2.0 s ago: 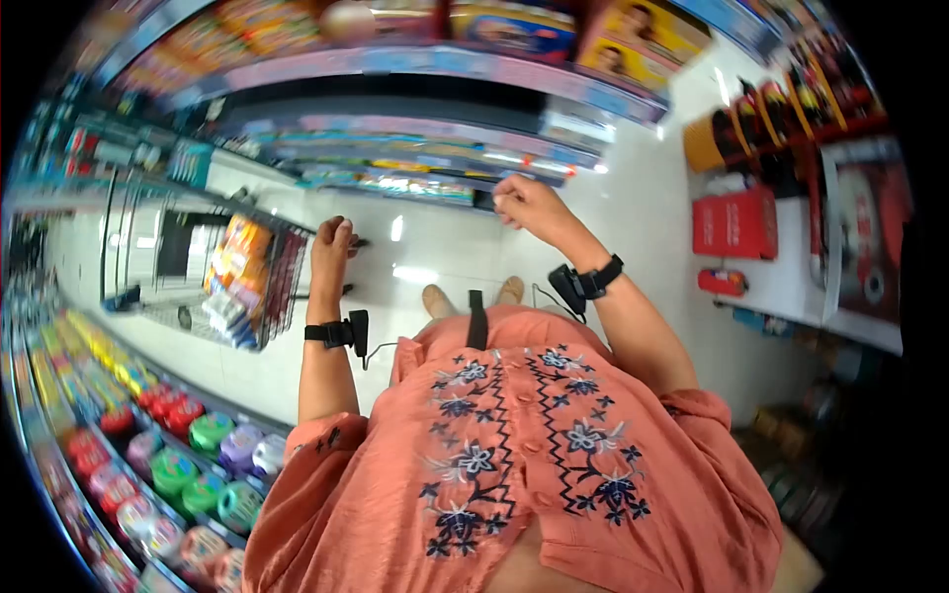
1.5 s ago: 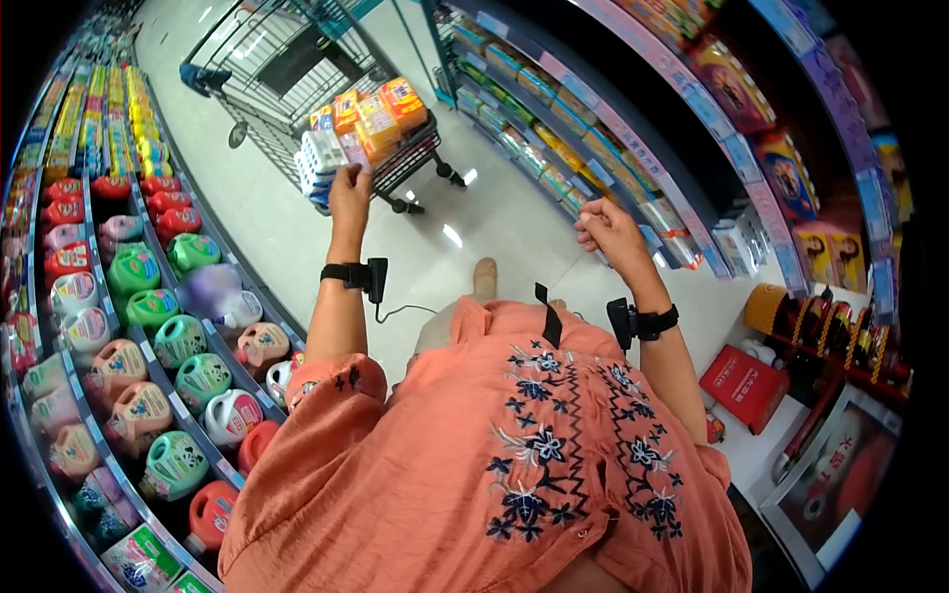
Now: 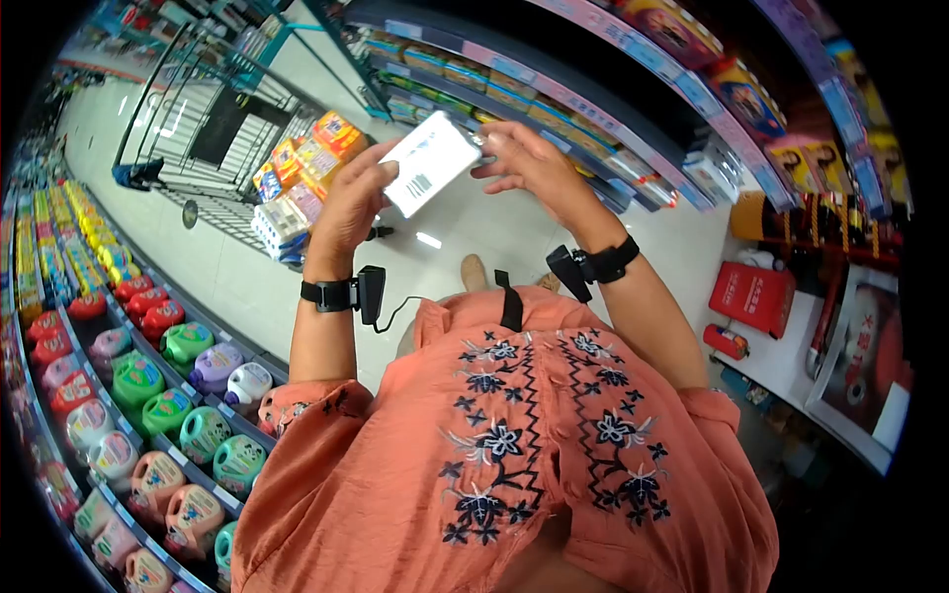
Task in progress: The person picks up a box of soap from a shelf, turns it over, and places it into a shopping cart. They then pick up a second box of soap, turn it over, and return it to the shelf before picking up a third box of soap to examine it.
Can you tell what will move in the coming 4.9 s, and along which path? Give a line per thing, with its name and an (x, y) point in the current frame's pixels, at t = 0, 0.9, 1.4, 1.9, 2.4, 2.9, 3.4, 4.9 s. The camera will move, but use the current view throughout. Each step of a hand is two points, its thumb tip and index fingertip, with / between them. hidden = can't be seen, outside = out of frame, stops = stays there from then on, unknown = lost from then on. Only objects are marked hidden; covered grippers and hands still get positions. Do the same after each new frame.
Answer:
white and blue soap pack: (430, 163) (663, 194) (702, 207) (685, 212) (671, 214) (663, 205) (668, 210) (674, 216)
left hand: (394, 164)/(406, 143) (653, 194)/(656, 157) (706, 218)/(699, 185) (700, 212)/(682, 198) (680, 211)/(664, 188) (644, 187)/(635, 174) (651, 190)/(642, 178) (659, 190)/(652, 181)
right hand: (495, 139)/(481, 138) (703, 200)/(678, 182) (699, 200)/(672, 194) (683, 212)/(653, 209) (702, 212)/(680, 197) (691, 208)/(679, 197) (690, 217)/(679, 200) (695, 229)/(685, 208)

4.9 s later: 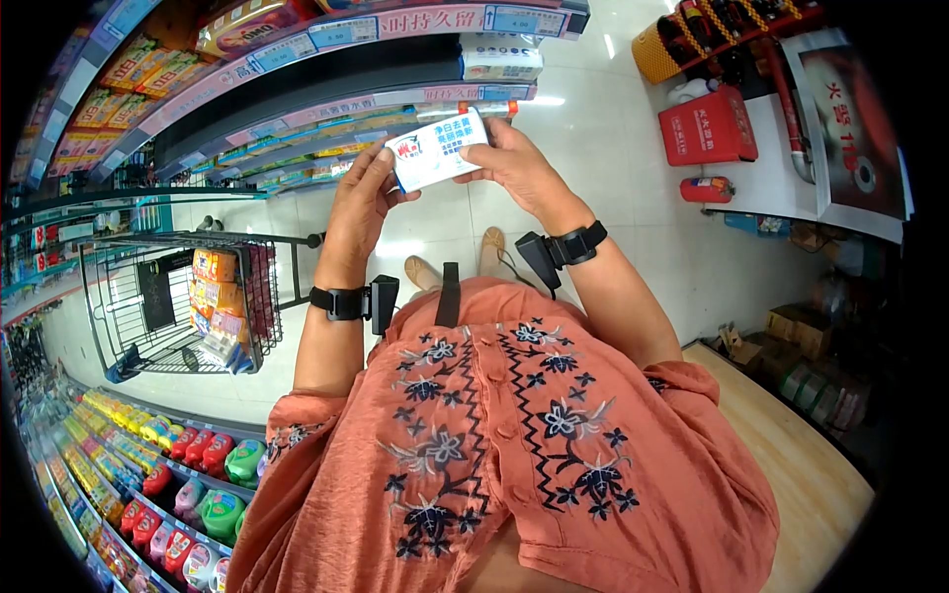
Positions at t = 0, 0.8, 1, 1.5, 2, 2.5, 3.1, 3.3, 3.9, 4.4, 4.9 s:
white and blue soap pack: (439, 151) (449, 146) (452, 145) (474, 136) (478, 135) (479, 131) (481, 119) (481, 111) (483, 99) (491, 91) (495, 78)
left hand: (385, 151)/(397, 137) (394, 145)/(407, 134) (400, 143)/(410, 138) (425, 129)/(434, 127) (429, 124)/(438, 125) (430, 121)/(439, 123) (435, 110)/(443, 109) (438, 103)/(443, 98) (442, 92)/(442, 86) (458, 83)/(450, 76) (465, 70)/(461, 63)
right hand: (467, 148)/(459, 128) (477, 140)/(467, 126) (483, 141)/(471, 124) (498, 139)/(494, 124) (507, 133)/(497, 124) (516, 117)/(499, 123) (516, 111)/(505, 105) (515, 106)/(507, 99) (518, 95)/(514, 87) (524, 89)/(528, 77) (528, 77)/(528, 64)

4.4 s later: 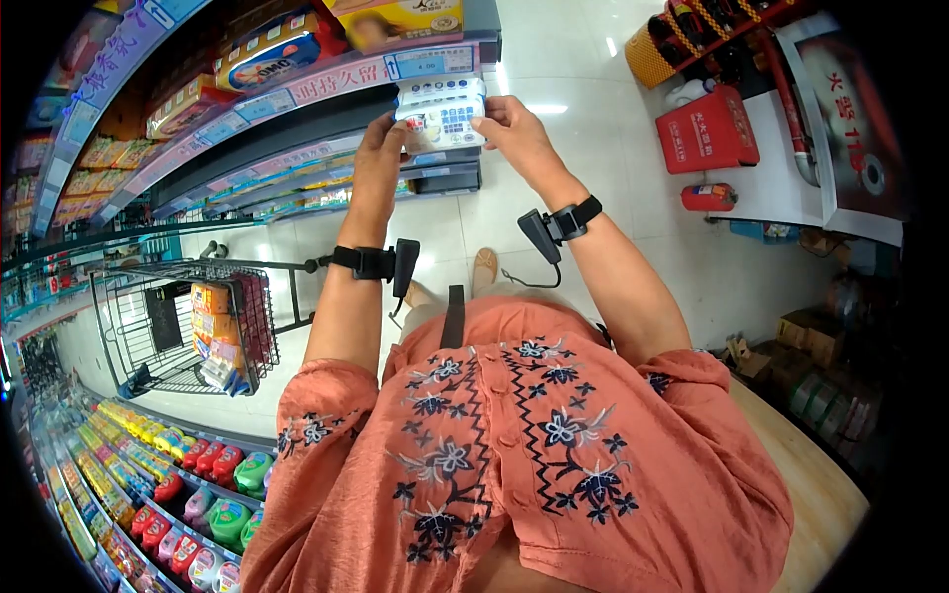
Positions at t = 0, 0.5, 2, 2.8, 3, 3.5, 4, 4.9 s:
white and blue soap pack: (442, 126) (446, 111) (451, 95) stops
white and blue soap pack: hidden hidden hidden (207, 376) (209, 376) (214, 372) (213, 370) (218, 303)
left hand: (402, 123)/(400, 113) (410, 108)/(411, 99) (341, 157)/(334, 149) (205, 371)/(198, 377) (215, 372)/(216, 383) (219, 366)/(221, 378) (217, 362)/(220, 379) (202, 307)/(224, 302)
right hand: (474, 121)/(483, 104) (478, 106)/(483, 90) (374, 191)/(359, 174) (249, 317)/(253, 293) (245, 297)/(255, 277) (238, 300)/(252, 285) (245, 300)/(260, 284) (239, 317)/(204, 298)

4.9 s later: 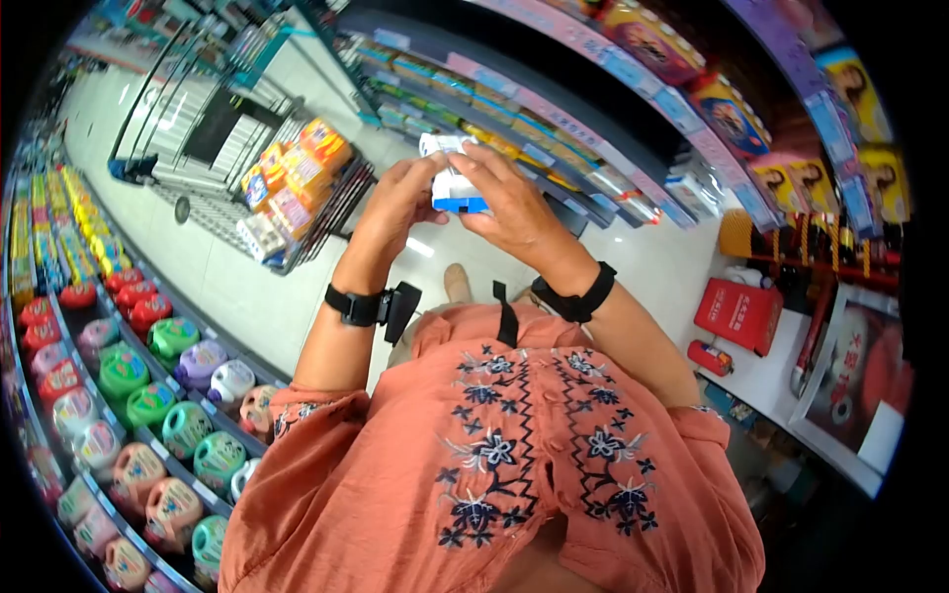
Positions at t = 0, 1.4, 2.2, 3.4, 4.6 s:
white and blue soap pack: (454, 173) (645, 211) (665, 232) (694, 206) (693, 192)
left hand: (431, 159)/(444, 175) (623, 182)/(612, 192) (653, 205)/(639, 214) (684, 205)/(674, 172) (680, 183)/(675, 165)
right hand: (465, 207)/(457, 156) (691, 213)/(657, 212) (701, 235)/(669, 238) (703, 230)/(718, 218) (710, 215)/(724, 204)

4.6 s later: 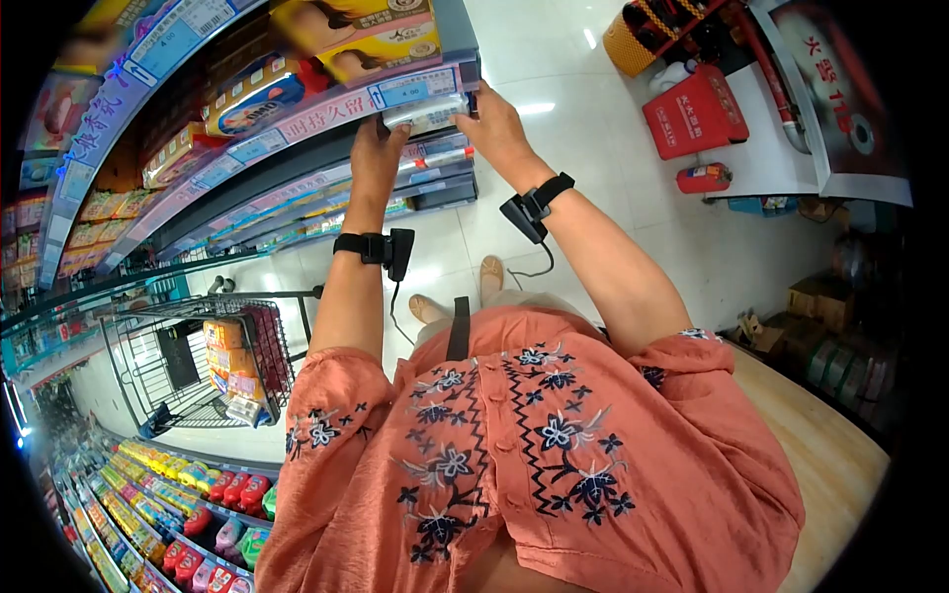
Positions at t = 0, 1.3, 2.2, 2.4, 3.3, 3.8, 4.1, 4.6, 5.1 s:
white and blue soap pack: hidden hidden (243, 405) (240, 407) (240, 415) (234, 414) (201, 414) (208, 367) (233, 302)
left hand: (404, 126)/(389, 114) (327, 176)/(306, 165) (251, 402)/(252, 401) (247, 395)/(248, 394) (246, 413)/(255, 421) (235, 422)/(245, 417) (205, 430)/(211, 417) (209, 374)/(226, 366) (218, 323)/(234, 307)
right hand: (457, 116)/(464, 87) (455, 131)/(450, 117) (296, 297)/(301, 289) (285, 308)/(290, 302) (260, 360)/(266, 352) (265, 350)/(269, 341) (225, 384)/(203, 367) (237, 371)/(200, 365) (243, 282)/(251, 280)

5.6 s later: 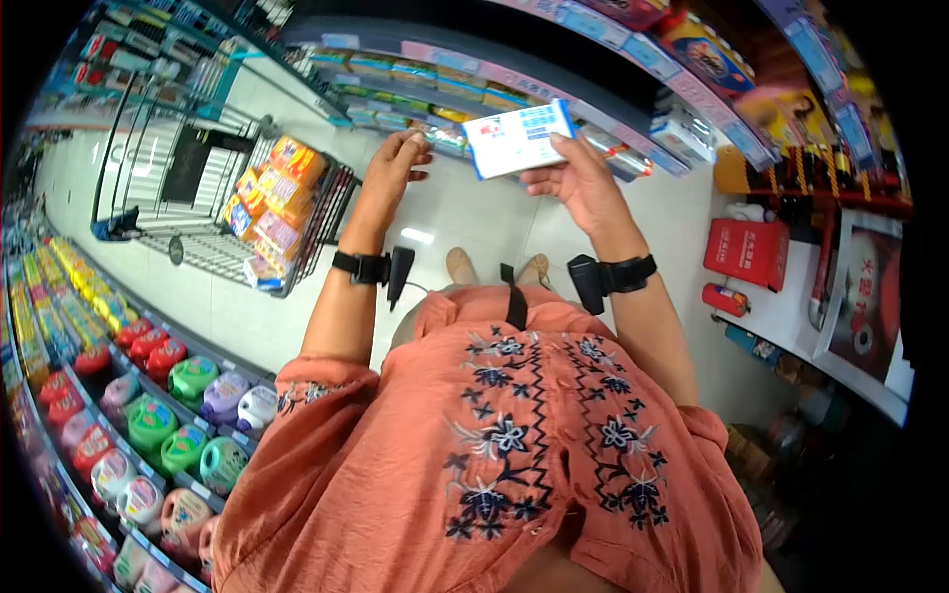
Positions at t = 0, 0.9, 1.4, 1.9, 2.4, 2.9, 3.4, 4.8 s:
white and blue soap pack: (520, 139) (516, 145) (529, 150) (545, 152) (552, 151) (624, 165) (691, 172) (697, 151)
metal shopping cart: (222, 193) (223, 189) (238, 185) (242, 179) (249, 176) (271, 167) stops
left hand: (418, 136)/(427, 137) (352, 184)/(328, 176) (383, 175)/(359, 165) (407, 159)/(379, 154) (421, 136)/(402, 127) (601, 148)/(586, 131) (675, 164)/(665, 139) (687, 140)/(666, 123)
right hand: (559, 137)/(542, 129) (552, 141)/(538, 138) (568, 148)/(553, 144) (582, 155)/(565, 151) (591, 156)/(568, 151) (664, 175)/(634, 169) (696, 194)/(698, 178) (701, 171)/(710, 161)

